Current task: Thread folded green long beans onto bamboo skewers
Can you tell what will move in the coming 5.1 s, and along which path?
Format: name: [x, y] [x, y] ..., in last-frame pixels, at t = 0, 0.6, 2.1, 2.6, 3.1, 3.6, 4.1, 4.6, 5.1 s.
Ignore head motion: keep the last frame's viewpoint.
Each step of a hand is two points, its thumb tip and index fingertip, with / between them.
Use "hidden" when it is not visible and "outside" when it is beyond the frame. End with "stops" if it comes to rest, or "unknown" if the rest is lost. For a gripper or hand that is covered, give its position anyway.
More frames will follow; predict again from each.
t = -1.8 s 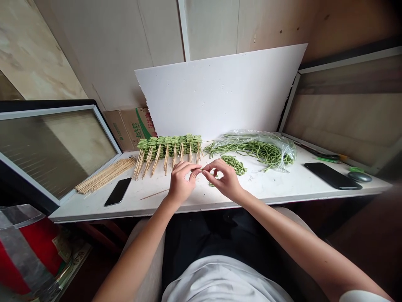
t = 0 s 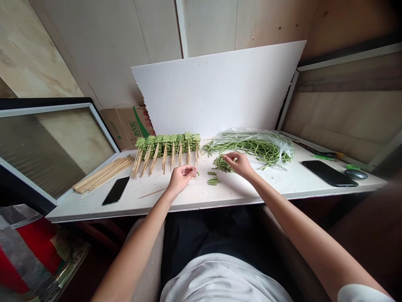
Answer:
thin bamboo skewer: [153, 193] [153, 193] [177, 148] [191, 151] [198, 156] stops
short green bean piece: [223, 156] [202, 170] [219, 154] [227, 149] stops
left hand: [199, 170]/[197, 169] [202, 175]/[200, 170] [172, 158]/[172, 154] [176, 161]/[177, 158] [180, 164]/[180, 163] stops
right hand: [223, 156]/[222, 159] [203, 175]/[203, 173] [220, 154]/[217, 155] [228, 148]/[228, 147] [231, 144]/[230, 145] stops

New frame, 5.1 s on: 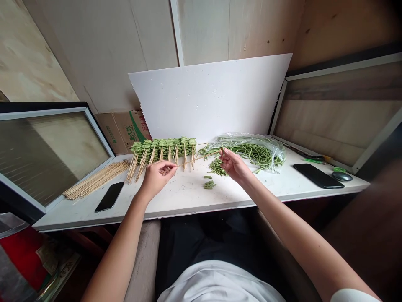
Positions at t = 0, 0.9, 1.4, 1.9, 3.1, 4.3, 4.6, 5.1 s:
left hand: [177, 169]/[176, 168] [178, 169]/[179, 171] [177, 170]/[177, 170] [177, 171]/[176, 171] [183, 172]/[182, 173] [184, 172]/[184, 176] [186, 174]/[180, 176] [185, 172]/[185, 174]

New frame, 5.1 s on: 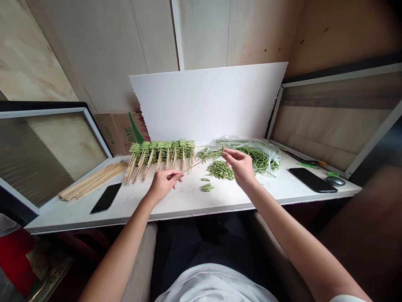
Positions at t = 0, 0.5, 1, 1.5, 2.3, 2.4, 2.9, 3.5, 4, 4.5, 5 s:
short green bean piece: [223, 150] [221, 154] [219, 155] [216, 158] [215, 159] [215, 159] [216, 156] [221, 147] [226, 150] stops
right hand: [221, 154]/[223, 151] [219, 156]/[220, 154] [217, 157]/[218, 155] [214, 159]/[216, 158] [214, 160]/[215, 160] [214, 160]/[214, 160] [215, 158]/[216, 156] [222, 151]/[222, 149] [224, 152]/[226, 150] [223, 155]/[223, 154] [223, 153]/[223, 152]

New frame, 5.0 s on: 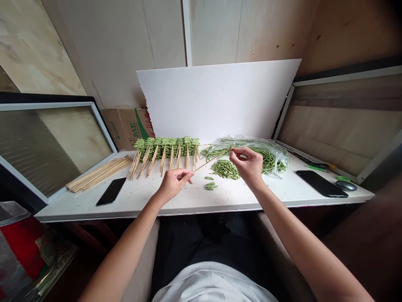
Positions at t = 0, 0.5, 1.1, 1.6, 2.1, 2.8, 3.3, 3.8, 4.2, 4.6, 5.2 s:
short green bean piece: [231, 149] [228, 155] [228, 153] [224, 156] [228, 153] [228, 153] [229, 149] [231, 151] [231, 149] [228, 146] [228, 150]
left hand: [193, 174]/[193, 178] [194, 176]/[194, 177] [194, 177]/[195, 180] [195, 173]/[196, 177] [195, 176]/[193, 179] [198, 178]/[199, 183] [198, 178]/[196, 183] [197, 178]/[197, 186] [197, 176]/[194, 176] [196, 175]/[193, 177] [195, 176]/[195, 183]
right hand: [230, 152]/[230, 151] [227, 157]/[226, 156] [227, 156]/[227, 155] [224, 158]/[223, 157] [227, 155]/[226, 155] [227, 156]/[225, 155] [227, 154]/[228, 151] [230, 155]/[231, 154] [230, 151]/[231, 151] [229, 151]/[229, 148] [228, 154]/[228, 151]

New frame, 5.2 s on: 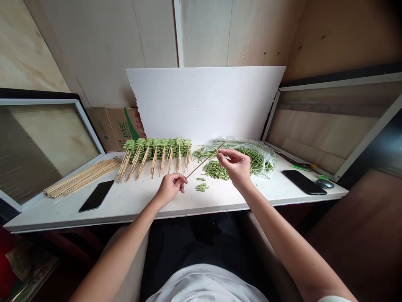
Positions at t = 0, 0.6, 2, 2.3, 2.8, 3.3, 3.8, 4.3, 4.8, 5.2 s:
short green bean piece: [218, 151] [220, 150] [218, 152] [219, 153] [220, 152] [218, 153] [215, 153] [213, 155] [213, 156] [208, 158]
left hand: [186, 178]/[186, 184] [188, 177]/[185, 180] [189, 182]/[190, 190] [190, 181]/[189, 182] [188, 179]/[190, 186] [188, 180]/[186, 184] [191, 183]/[191, 190] [191, 182]/[188, 189] [190, 180]/[187, 184] [189, 180]/[188, 190]
right hand: [218, 155]/[218, 152] [220, 152]/[221, 151] [218, 154]/[218, 153] [218, 155]/[218, 154] [218, 154]/[218, 153] [217, 155]/[218, 154] [215, 157]/[215, 156] [213, 160]/[211, 158] [213, 159]/[212, 158] [210, 162]/[209, 160]

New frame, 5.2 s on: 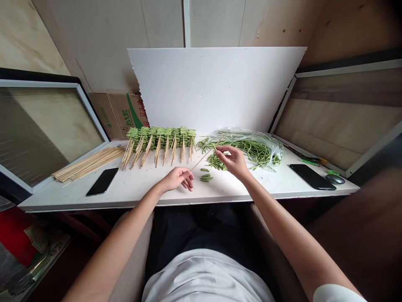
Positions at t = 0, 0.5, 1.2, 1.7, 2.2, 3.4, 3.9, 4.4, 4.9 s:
thin bamboo skewer: [203, 157] [199, 148] [200, 149] [201, 150] [206, 156] [203, 156] stops
short green bean piece: [215, 148] [207, 139] [207, 140] [209, 143] [214, 152] stops
short green bean piece: [209, 176] [209, 176] [213, 163] [231, 142] [237, 139] [234, 145] stops
left hand: [194, 170]/[192, 180] [190, 166]/[189, 174] [187, 165]/[187, 173] [184, 165]/[186, 168] [186, 167]/[188, 172] [178, 168]/[184, 169] [179, 166]/[183, 168] [176, 166]/[180, 168] [177, 167]/[180, 168]
right hand: [217, 152]/[215, 150] [210, 178]/[209, 177] [212, 165]/[212, 165] [234, 144]/[232, 144] [238, 141]/[236, 140] [235, 144]/[233, 146] [236, 141]/[234, 143] [231, 143]/[231, 144] [232, 142]/[232, 143]

